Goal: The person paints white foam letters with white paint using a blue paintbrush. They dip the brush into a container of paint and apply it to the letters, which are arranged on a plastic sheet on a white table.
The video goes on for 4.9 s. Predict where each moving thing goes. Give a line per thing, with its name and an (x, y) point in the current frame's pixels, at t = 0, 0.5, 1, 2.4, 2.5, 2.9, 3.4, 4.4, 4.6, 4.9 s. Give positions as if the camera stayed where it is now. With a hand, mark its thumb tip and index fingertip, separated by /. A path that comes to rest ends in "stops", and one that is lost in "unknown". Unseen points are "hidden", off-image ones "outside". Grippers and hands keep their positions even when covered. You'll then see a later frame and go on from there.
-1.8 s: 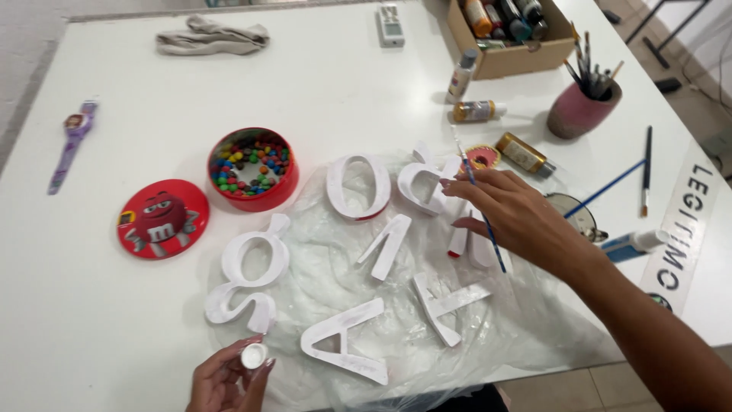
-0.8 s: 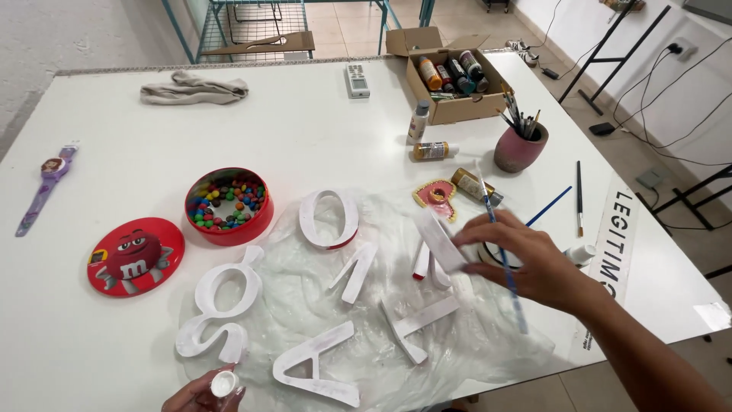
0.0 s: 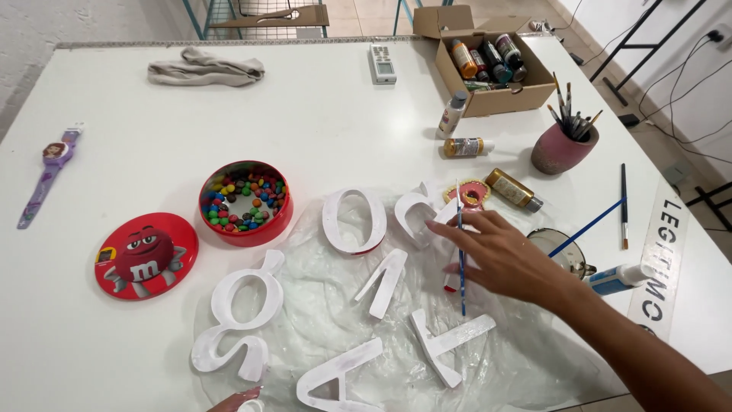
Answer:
blue paintbrush with white paint smears: (461, 250) (464, 232) (409, 225) (341, 193) (327, 199) (381, 162) (429, 186) (430, 161) (525, 216) (606, 340)
white foam letter R: (423, 215) (424, 214) (406, 222) (406, 222) (406, 222) (406, 222) (413, 216) (383, 216) stops
white foam letter O: (353, 221) (353, 221) (353, 221) (334, 216) (318, 233) stops
right hand: (444, 274)/(430, 224) (442, 258)/(434, 197) (391, 262)/(377, 196) (338, 265)/(311, 166) (323, 278)/(296, 174) (357, 229)/(355, 122) (416, 263)/(403, 164) (397, 237)/(408, 118) (459, 264)/(508, 160) (534, 319)/(547, 297)

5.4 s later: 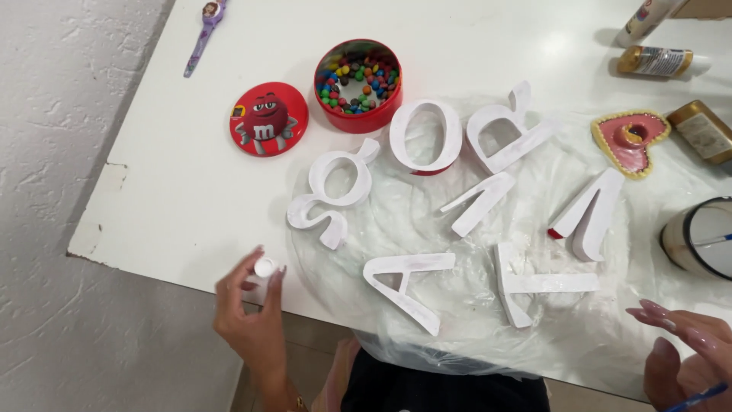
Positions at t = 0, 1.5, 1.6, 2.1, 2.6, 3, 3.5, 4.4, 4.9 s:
blue paintbrush with white paint smears: (703, 396) (487, 327) (459, 313) (446, 322) (670, 316) (636, 336) (649, 388) (597, 372) (498, 350)
white foam letter A: (406, 283) (428, 237) (423, 225) (393, 217) stops
white foam letter T: (536, 284) (536, 284) (536, 284) (536, 284) (536, 284) (536, 284) (499, 296) (474, 295) (386, 300)
left hand: (281, 268)/(258, 257) (358, 359)/(362, 334) (359, 359)/(363, 332) (359, 345)/(367, 329) (438, 362)/(439, 333) (519, 364)/(485, 286) (501, 328)/(447, 281) (477, 342)/(418, 302) (374, 358)/(311, 331)
right hand: (662, 339)/(686, 326) (433, 301)/(463, 296) (413, 287)/(437, 283) (398, 301)/(422, 294) (593, 312)/(629, 276) (571, 317)/(610, 335) (571, 381)/(596, 406) (533, 368)/(565, 372) (444, 362)/(458, 315)

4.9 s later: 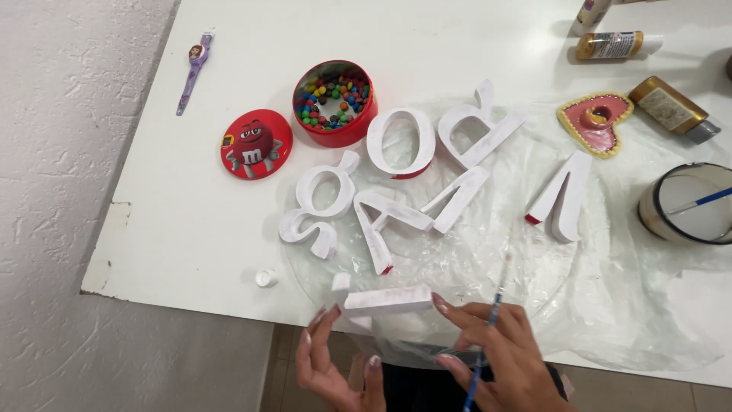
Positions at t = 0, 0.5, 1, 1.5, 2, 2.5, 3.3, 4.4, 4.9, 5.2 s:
blue paintbrush with white paint smears: (487, 335) (462, 338) (462, 333) (727, 365) outside outside outside outside outside outside
white foam letter T: (381, 301) (362, 294) stops
white foam letter V with red tip: (562, 196) (562, 196) (562, 196) (562, 196) (573, 194) (641, 247) (523, 300) (529, 292) (480, 271) (497, 283)
left hand: (370, 355)/(308, 335) (341, 332)/(279, 303) (337, 313)/(280, 270) (534, 269)/(519, 211) (554, 226)/(550, 211) (623, 292)/(641, 285) (491, 300)/(481, 275) (503, 302)/(491, 291) (522, 325)/(496, 319) (475, 312)/(508, 272)
right hand: (438, 353)/(445, 305) (419, 359)/(419, 317) (427, 337)/(432, 291) (654, 328)/(682, 344) outside outside outside outside outside outside/(721, 347)

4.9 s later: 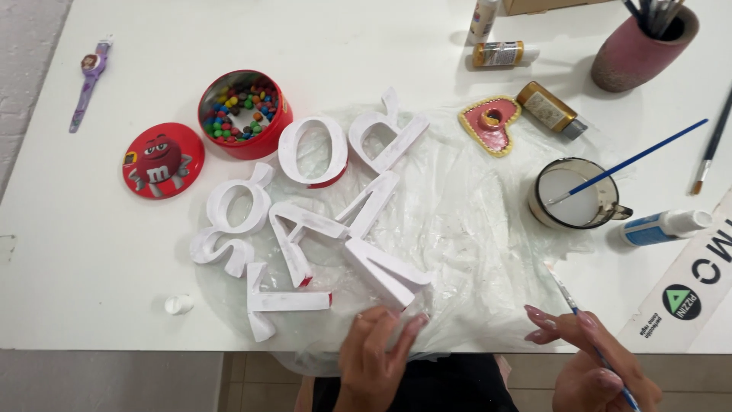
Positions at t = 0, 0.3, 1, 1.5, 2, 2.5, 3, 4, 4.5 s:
blue paintbrush with white paint smears: (597, 343) (602, 351) (655, 379) (658, 378) (623, 363) (559, 331) (587, 332) (617, 350) (634, 350)
white foam letter V with red tip: (387, 272) (398, 284) (419, 290) (423, 292) (469, 298) (450, 297) stops
left hand: (427, 320)/(397, 318) (381, 314)/(400, 272) (404, 312)/(458, 246) (440, 324)/(456, 255) (496, 345)/(492, 248) (480, 343)/(464, 251) (479, 344)/(457, 257) (474, 317)/(482, 330) (475, 321)/(487, 339)
right hand: (616, 377)/(592, 316) (611, 384)/(580, 320) (669, 411)/(616, 347) outside/(613, 345) (621, 354)/(586, 354) (553, 321)/(526, 330) (572, 322)/(549, 327) (585, 342)/(558, 340) (594, 343)/(561, 337)

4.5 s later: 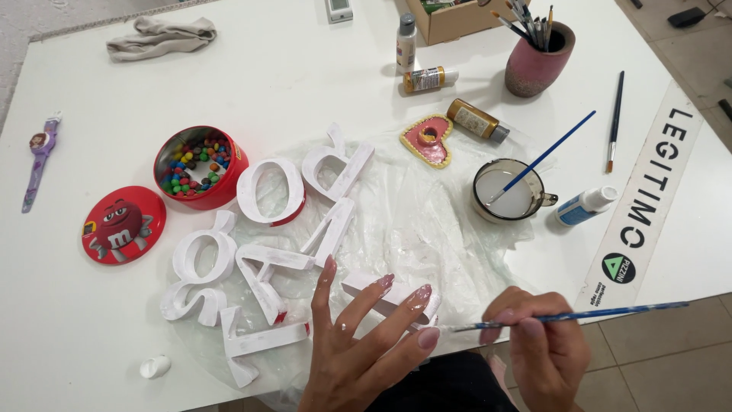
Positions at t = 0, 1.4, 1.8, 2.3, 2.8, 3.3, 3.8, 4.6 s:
blue paintbrush with white paint smears: (558, 317) (523, 379) (566, 377) (552, 334) (548, 311) (536, 368) (571, 364) (570, 317)
left hand: (426, 319)/(430, 331) (436, 333)/(366, 282) (440, 331)/(362, 278) (440, 340)/(364, 282) (437, 330)/(360, 277) (435, 331)/(357, 283) (436, 329)/(357, 284) (444, 332)/(380, 293)
right hand: (527, 318)/(502, 319) (510, 370)/(486, 360) (545, 364)/(514, 358) (521, 327)/(496, 329) (524, 307)/(501, 312) (517, 357)/(488, 343) (539, 350)/(507, 345) (536, 311)/(508, 319)

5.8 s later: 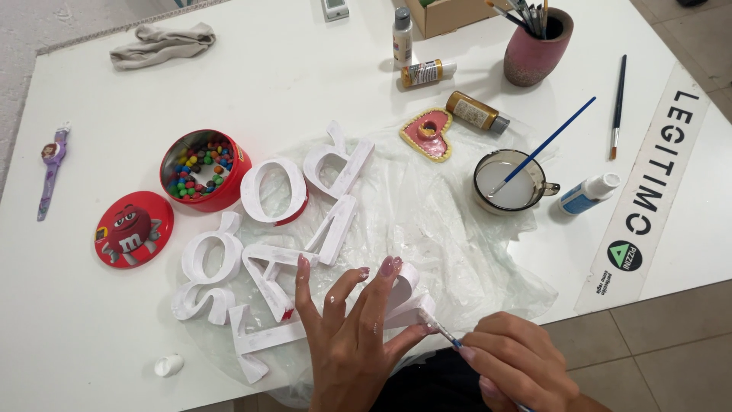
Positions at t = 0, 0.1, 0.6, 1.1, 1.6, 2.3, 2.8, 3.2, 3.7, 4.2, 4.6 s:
blue paintbrush with white paint smears: (494, 375) (504, 378) (580, 351) (584, 314) (575, 287) (567, 291) (559, 314) (553, 338) (580, 351) (681, 338) outside
white foam letter V with red tip: (405, 298) (404, 297) (403, 307) (408, 306) (403, 302) (402, 302) (402, 302) (401, 299) (401, 299) (392, 162) (424, 126)
left hand: (445, 324)/(389, 272) (444, 321)/(387, 272) (446, 336)/(368, 262) (448, 340)/(376, 269) (440, 327)/(433, 328) (442, 321)/(443, 336) (439, 328)/(443, 336) (446, 324)/(448, 333) (436, 307)/(443, 312) (399, 199)/(485, 167) (418, 161)/(505, 164)
right hand: (485, 377)/(469, 350) (497, 382)/(484, 356) (537, 340)/(508, 335) (553, 308)/(522, 316) (538, 286)/(509, 298) (518, 286)/(494, 294) (502, 309)/(482, 313) (484, 324)/(471, 323) (511, 329)/(489, 323) (662, 326)/(626, 318) (719, 319)/(677, 318)

